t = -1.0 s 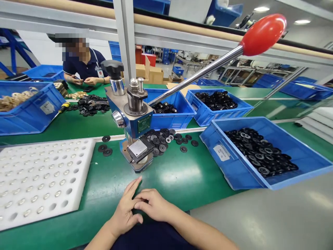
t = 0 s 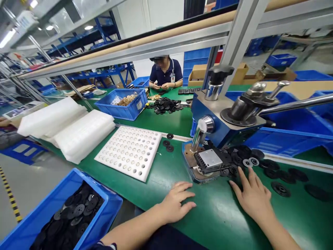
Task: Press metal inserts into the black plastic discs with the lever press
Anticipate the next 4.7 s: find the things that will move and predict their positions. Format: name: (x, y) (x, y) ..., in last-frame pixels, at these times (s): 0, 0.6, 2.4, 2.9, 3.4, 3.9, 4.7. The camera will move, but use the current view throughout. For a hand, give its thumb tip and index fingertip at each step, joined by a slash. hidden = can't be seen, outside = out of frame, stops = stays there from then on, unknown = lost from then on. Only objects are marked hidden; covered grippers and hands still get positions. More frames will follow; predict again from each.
cylindrical metal insert: hidden (137, 163) (185, 190) (196, 201) (191, 197) (193, 197) (197, 198)
flat black plastic disc: hidden (236, 176) (216, 194) (210, 198) (198, 194) (200, 194) (203, 199)
left hand: (193, 204)/(195, 195) (139, 163)/(139, 162) (188, 183)/(183, 185) (201, 205)/(201, 200) (196, 203)/(197, 197) (200, 202)/(200, 199) (201, 203)/(200, 204)

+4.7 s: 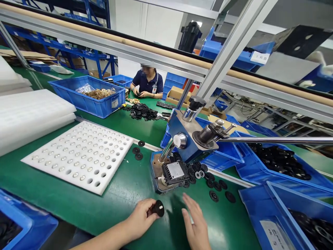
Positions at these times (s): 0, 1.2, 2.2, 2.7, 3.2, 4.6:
cylindrical metal insert: (155, 208) (153, 210) (148, 206) (149, 202) (148, 199) (151, 207)
flat black plastic disc: (160, 208) (158, 210) (149, 206) (150, 201) (149, 199) (152, 206)
small black hubbed disc: hidden hidden (151, 242) (151, 242) (145, 225) (166, 209)
left hand: (157, 213)/(156, 214) (153, 215)/(158, 213) (151, 212)/(152, 207) (152, 206)/(152, 203) (152, 204)/(150, 206) (155, 209)/(154, 213)
right hand: (181, 210)/(179, 196) (198, 193)/(199, 187) (171, 217)/(173, 209) (147, 237)/(151, 221) (140, 235)/(147, 220) (162, 213)/(164, 202)

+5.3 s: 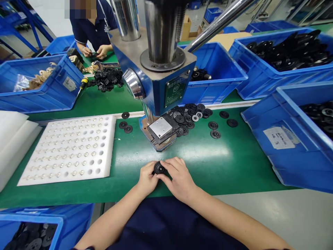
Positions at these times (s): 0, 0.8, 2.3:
cylindrical metal insert: (158, 168) (158, 167) (154, 120)
flat black plastic disc: (159, 168) (158, 167) (156, 123)
small black hubbed disc: (160, 168) (160, 167) (157, 125)
left hand: (162, 170)/(164, 169) (162, 168)/(163, 169) (161, 122)/(154, 121)
right hand: (157, 173)/(158, 163) (157, 172)/(157, 162) (181, 152)/(179, 157)

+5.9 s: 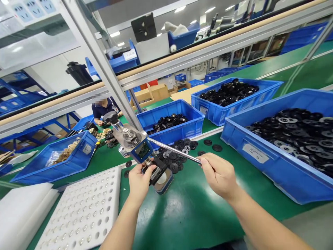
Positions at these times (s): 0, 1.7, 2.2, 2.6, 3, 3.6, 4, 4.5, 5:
press lever with red knob: (180, 153) (175, 95) stops
cylindrical metal insert: (147, 165) (153, 210) (162, 219) (166, 220) (175, 229) (177, 134) hidden hidden hidden
flat black plastic disc: (149, 168) (153, 211) (162, 219) (170, 219) (181, 228) (180, 137) hidden hidden hidden
small black hubbed disc: (149, 169) (153, 209) (163, 219) (172, 219) (183, 228) (181, 138) hidden hidden hidden
left hand: (153, 164)/(152, 160) (149, 209)/(154, 214) (157, 217)/(162, 216) (164, 219)/(166, 212) (175, 225)/(178, 221) (161, 212)/(163, 207) (161, 213)/(163, 207) (104, 208)/(101, 207) unknown
right hand: (203, 160)/(194, 161) (186, 211)/(179, 189) (169, 220)/(163, 210) (174, 219)/(169, 212) (184, 231)/(174, 222) (176, 142)/(181, 136) (178, 153)/(177, 144) (179, 169)/(176, 159) (179, 170)/(173, 165)

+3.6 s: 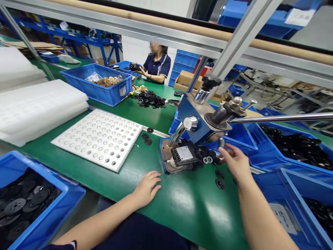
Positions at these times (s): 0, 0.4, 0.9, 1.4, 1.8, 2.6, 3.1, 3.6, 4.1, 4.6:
cylindrical metal insert: hidden hidden hidden hidden (113, 146) (167, 193) (161, 188) (166, 189) (164, 184) (164, 185)
flat black plastic disc: hidden hidden hidden (191, 166) (203, 176) (176, 191) (166, 188) (168, 190) (166, 184) (165, 185)
small black hubbed disc: hidden hidden hidden hidden hidden hidden hidden hidden (199, 175) (180, 192)
left hand: (158, 184)/(161, 182) (157, 184)/(160, 182) (116, 145)/(114, 143) unknown
right hand: (217, 149)/(220, 146) (200, 156)/(203, 148) (188, 167)/(190, 158) (189, 168)/(186, 160) (202, 174)/(200, 171) (176, 192)/(173, 188) (167, 200)/(167, 185) (206, 167)/(209, 158) (199, 175)/(199, 170) (173, 194)/(180, 187)

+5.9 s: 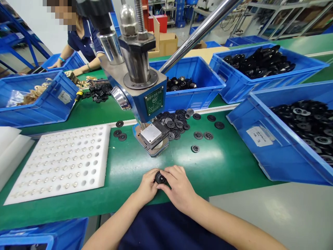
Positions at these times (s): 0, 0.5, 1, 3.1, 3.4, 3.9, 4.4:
press lever with red knob: (214, 17) (214, 17) (214, 17) (274, 55) (256, 85) (231, 109) (221, 116)
cylindrical metal insert: (160, 178) (160, 177) (158, 177) (152, 126) (153, 125) (152, 126) (153, 128)
flat black plastic disc: (160, 178) (160, 177) (163, 175) (153, 130) stops
small black hubbed disc: (161, 178) (162, 177) (164, 174) (154, 133) stops
left hand: (163, 179)/(165, 176) (162, 178)/(166, 175) (161, 179)/(161, 177) (154, 129)/(156, 128) (155, 128)/(157, 127) (154, 128)/(157, 127) (156, 129)/(155, 130)
right hand: (157, 182)/(159, 174) (158, 183)/(158, 173) (165, 179)/(165, 168) unknown

